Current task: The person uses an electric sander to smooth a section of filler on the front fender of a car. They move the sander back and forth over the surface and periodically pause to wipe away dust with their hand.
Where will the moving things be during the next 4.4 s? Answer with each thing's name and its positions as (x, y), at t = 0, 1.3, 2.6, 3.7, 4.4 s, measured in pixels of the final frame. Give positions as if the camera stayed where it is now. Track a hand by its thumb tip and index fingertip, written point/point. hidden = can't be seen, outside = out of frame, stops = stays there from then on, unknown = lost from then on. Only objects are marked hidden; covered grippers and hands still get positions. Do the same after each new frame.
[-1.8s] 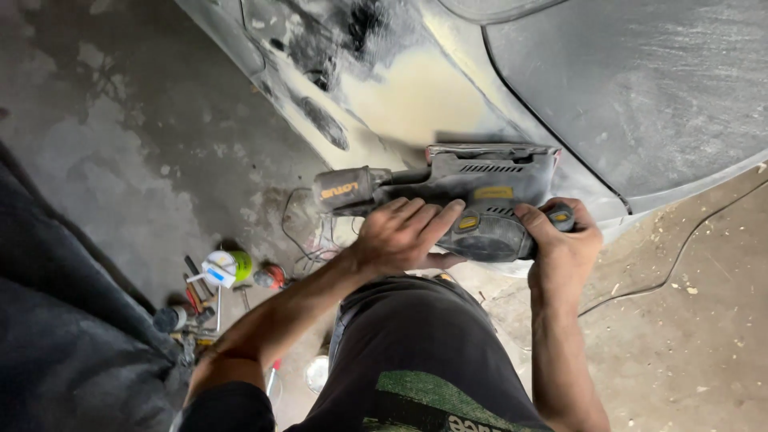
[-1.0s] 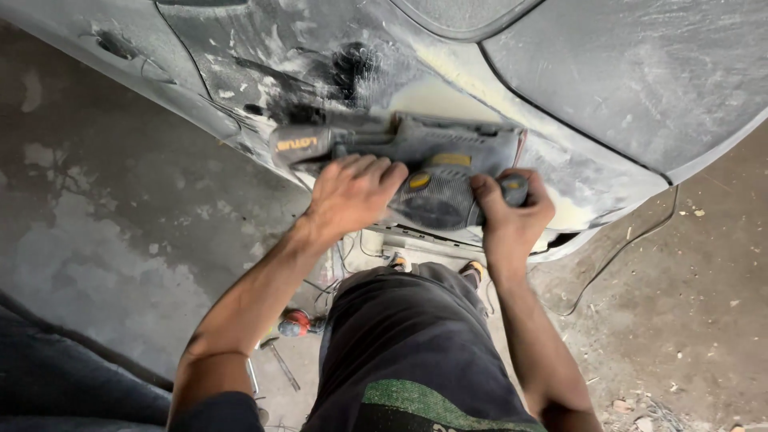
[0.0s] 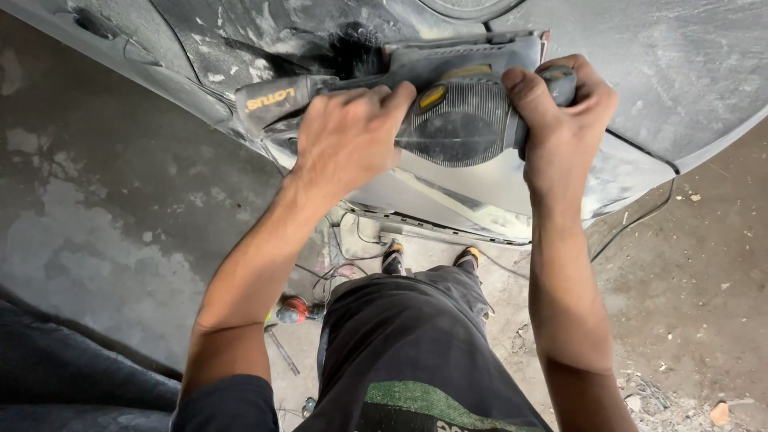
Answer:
gray Lotus electric sander: (432, 94) (460, 188) (432, 83) (438, 90) (426, 104)
left hand: (384, 132)/(401, 89) (431, 201)/(439, 191) (394, 114)/(400, 90) (410, 113)/(408, 99) (394, 126)/(396, 116)
right hand: (516, 79)/(527, 96) (528, 201)/(538, 204) (526, 73)/(536, 78) (532, 80)/(544, 84) (509, 94)/(524, 94)

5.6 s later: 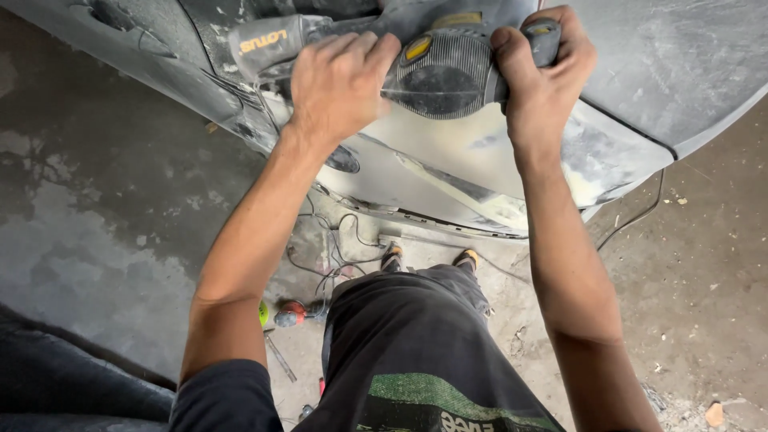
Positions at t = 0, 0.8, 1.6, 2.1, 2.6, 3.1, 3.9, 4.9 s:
gray Lotus electric sander: (418, 43) (434, 46) (426, 80) (446, 135) (448, 60) (434, 148) (444, 126) (459, 127)
left hand: (371, 74)/(379, 56) (394, 69)/(401, 52) (405, 97)/(396, 88) (415, 150)/(422, 139) (411, 84)/(419, 63) (402, 163)/(410, 148) (398, 131)/(416, 121) (417, 128)/(431, 122)
right hand: (506, 37)/(519, 44) (526, 33)/(537, 42) (511, 66)/(516, 70) (514, 133)/(520, 138) (548, 38)/(547, 47) (496, 151)/(504, 152) (511, 144)/(514, 152) (532, 149)/(537, 155)

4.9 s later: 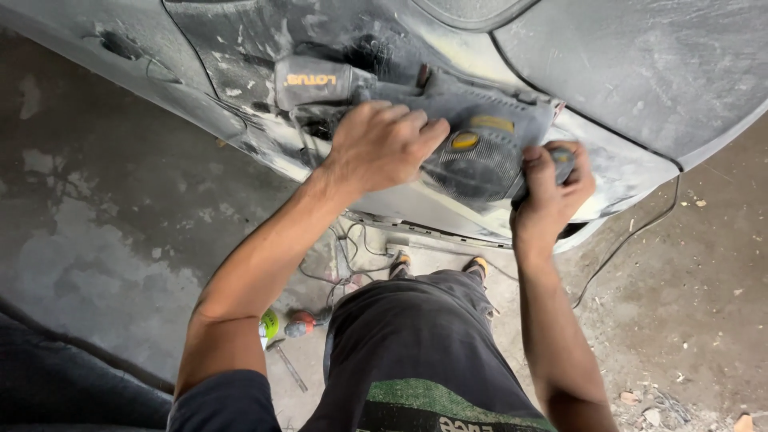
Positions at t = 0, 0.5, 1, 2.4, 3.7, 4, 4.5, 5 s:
gray Lotus electric sander: (461, 130) (458, 143) (458, 140) (454, 142) (426, 86) (428, 142) (431, 130) (423, 131)
left hand: (418, 131)/(432, 125) (426, 141)/(428, 140) (420, 142)/(429, 144) (416, 150)/(431, 141) (386, 108)/(397, 84) (386, 161)/(403, 140) (389, 144)/(398, 128) (386, 146)/(392, 132)
right hand: (537, 151)/(541, 156) (530, 161)/(536, 165) (531, 161)/(534, 166) (531, 156)/(536, 165) (516, 76)/(525, 87) (490, 150)/(502, 156) (501, 141)/(508, 144) (484, 139)/(495, 139)

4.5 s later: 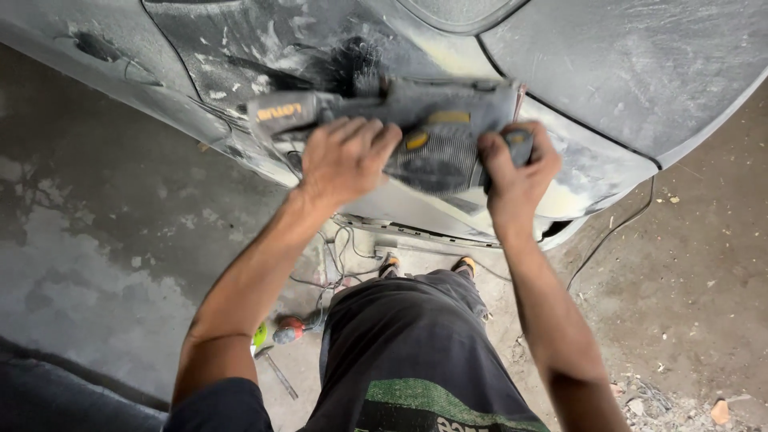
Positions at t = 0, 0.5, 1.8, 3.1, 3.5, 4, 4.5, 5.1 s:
gray Lotus electric sander: (420, 130) (413, 131) (423, 148) (487, 201) (479, 203) (501, 184) (501, 203) (493, 222)
left hand: (379, 144)/(388, 128) (377, 147)/(382, 133) (392, 159)/(394, 150) (428, 116)/(394, 70) (456, 154)/(452, 114) (406, 93)/(393, 51) (446, 168)/(451, 132) (414, 122)/(380, 87)
right hand: (490, 139)/(496, 142) (473, 137)/(484, 138) (484, 160)/(495, 162) (546, 186)/(560, 186) (536, 185)/(546, 184) (542, 185)/(557, 179) (571, 175)/(581, 176) (566, 192)/(576, 185)

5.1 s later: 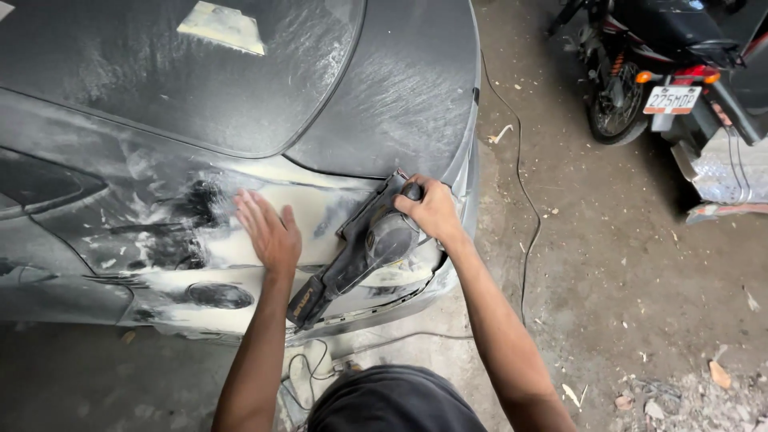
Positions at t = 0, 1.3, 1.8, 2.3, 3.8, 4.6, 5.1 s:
gray Lotus electric sander: (364, 245) (352, 254) (347, 232) (343, 226) (359, 218) stops
left hand: (286, 205)/(250, 191) (288, 216)/(277, 186) (287, 144)/(258, 105) (306, 214)/(302, 182) (291, 214)/(277, 185) stops
right hand: (396, 201)/(406, 195) (384, 219)/(393, 215) (390, 194)/(396, 194) (381, 191)/(387, 188) (395, 176)/(400, 175) stops

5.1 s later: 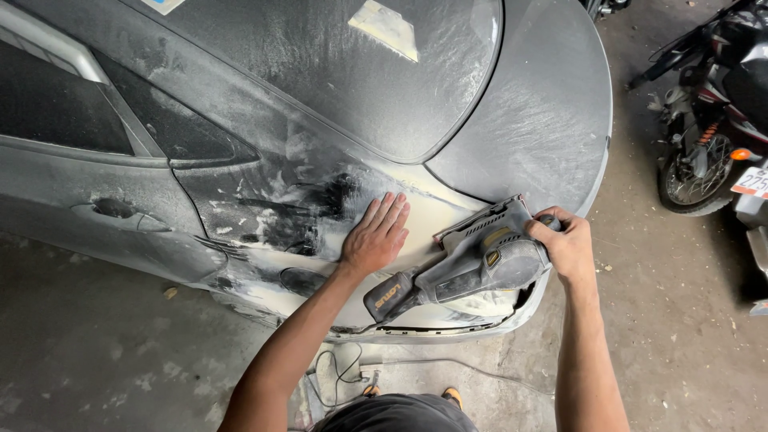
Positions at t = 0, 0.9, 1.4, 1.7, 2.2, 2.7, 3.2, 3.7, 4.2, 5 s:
gray Lotus electric sander: (475, 258) (478, 254) (482, 248) (478, 253) (497, 272) (491, 266) (491, 266) (494, 274) (485, 281) (477, 274)
left hand: (406, 234)/(406, 203) (539, 78)/(521, 51) (388, 215)/(387, 213) (436, 217)/(422, 215) (409, 211)/(397, 178) (430, 246)/(423, 212) (401, 226)/(393, 193) (415, 235)/(401, 201) (403, 231)/(398, 197) (395, 233)/(380, 200)
right hand: (530, 226)/(533, 224) (533, 222)/(537, 221) (537, 216)/(540, 216) (532, 220)/(536, 219) (551, 236)/(555, 233) (550, 235)/(553, 231) (554, 238)/(554, 235) (550, 240)/(553, 236) (535, 257)/(541, 253) (535, 245)/(537, 242)

